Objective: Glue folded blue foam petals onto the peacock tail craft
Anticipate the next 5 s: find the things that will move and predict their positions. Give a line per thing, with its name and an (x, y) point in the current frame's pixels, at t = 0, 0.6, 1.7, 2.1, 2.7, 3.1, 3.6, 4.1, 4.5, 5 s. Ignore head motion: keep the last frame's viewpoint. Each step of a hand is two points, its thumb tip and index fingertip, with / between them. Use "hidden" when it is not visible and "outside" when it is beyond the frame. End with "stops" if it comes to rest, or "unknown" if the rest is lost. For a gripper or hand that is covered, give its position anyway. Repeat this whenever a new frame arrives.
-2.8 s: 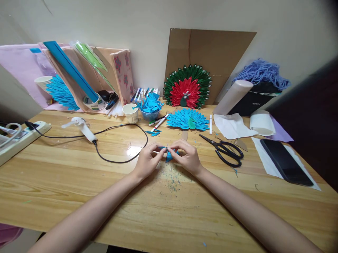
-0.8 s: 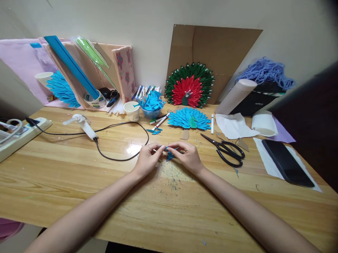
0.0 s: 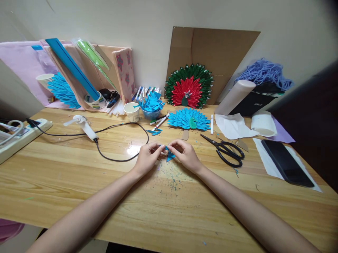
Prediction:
right hand: (169, 148)/(169, 149) (171, 151)/(167, 150) (170, 148)/(171, 147) (169, 150)/(171, 148) (168, 151)/(172, 149) (169, 148)/(176, 147) (169, 149)/(174, 146) (171, 149)/(169, 146) (170, 152)/(165, 150) (170, 150)/(169, 150)

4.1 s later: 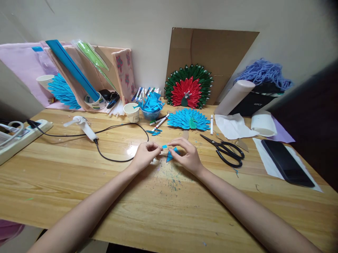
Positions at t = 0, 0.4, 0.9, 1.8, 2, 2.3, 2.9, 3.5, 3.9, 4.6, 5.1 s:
right hand: (171, 150)/(168, 146) (170, 152)/(165, 150) (169, 150)/(168, 150) (168, 154)/(167, 157) (168, 155)/(167, 158) (167, 154)/(166, 152) (168, 150)/(167, 151) (169, 154)/(165, 152) stops

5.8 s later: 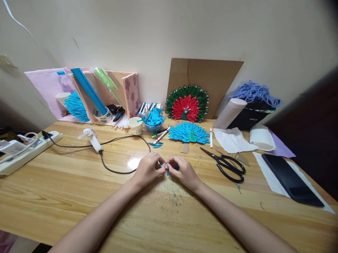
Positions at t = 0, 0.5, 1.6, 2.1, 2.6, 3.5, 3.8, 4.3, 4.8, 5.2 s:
small blue foam petal: (166, 164) (165, 160) (166, 161) (164, 160) (97, 168) (77, 158) stops
white hot glue gun: (93, 139) (93, 139) (93, 139) (93, 139) (93, 139) (96, 145) (94, 158) stops
left hand: (165, 165)/(164, 166) (164, 159)/(164, 163) (167, 162)/(163, 165) (164, 158)/(163, 161) (91, 169)/(96, 168) (73, 160)/(77, 157) stops
right hand: (168, 166)/(168, 166) (170, 162)/(169, 163) (171, 160)/(170, 162) (171, 160)/(170, 163) (158, 171)/(158, 175) (94, 155)/(96, 156) (94, 166)/(96, 170) (93, 166)/(95, 170) (94, 165)/(97, 169) (96, 164)/(99, 169)

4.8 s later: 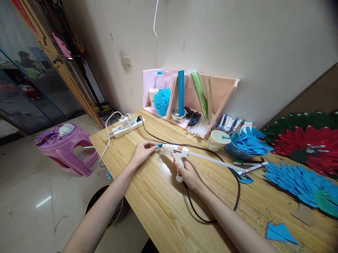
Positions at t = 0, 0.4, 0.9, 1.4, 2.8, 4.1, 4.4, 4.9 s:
small blue foam petal: (160, 146) (159, 146) (158, 146) (159, 147) (154, 145) (300, 208) (304, 212) (308, 216)
white hot glue gun: (177, 155) (177, 154) (180, 154) (177, 155) (171, 136) (182, 137) stops
left hand: (159, 147)/(158, 146) (159, 147)/(158, 146) (157, 145)/(156, 144) (158, 146)/(157, 145) (154, 144)/(153, 144) (300, 205)/(288, 203) (305, 209)/(291, 207) (305, 212)/(293, 210)
right hand: (175, 161)/(174, 166) (176, 161)/(175, 166) (177, 159)/(174, 162) (175, 162)/(174, 167) (168, 141)/(168, 141) (323, 224)/(324, 213) (318, 225)/(317, 215) (319, 226)/(319, 219)

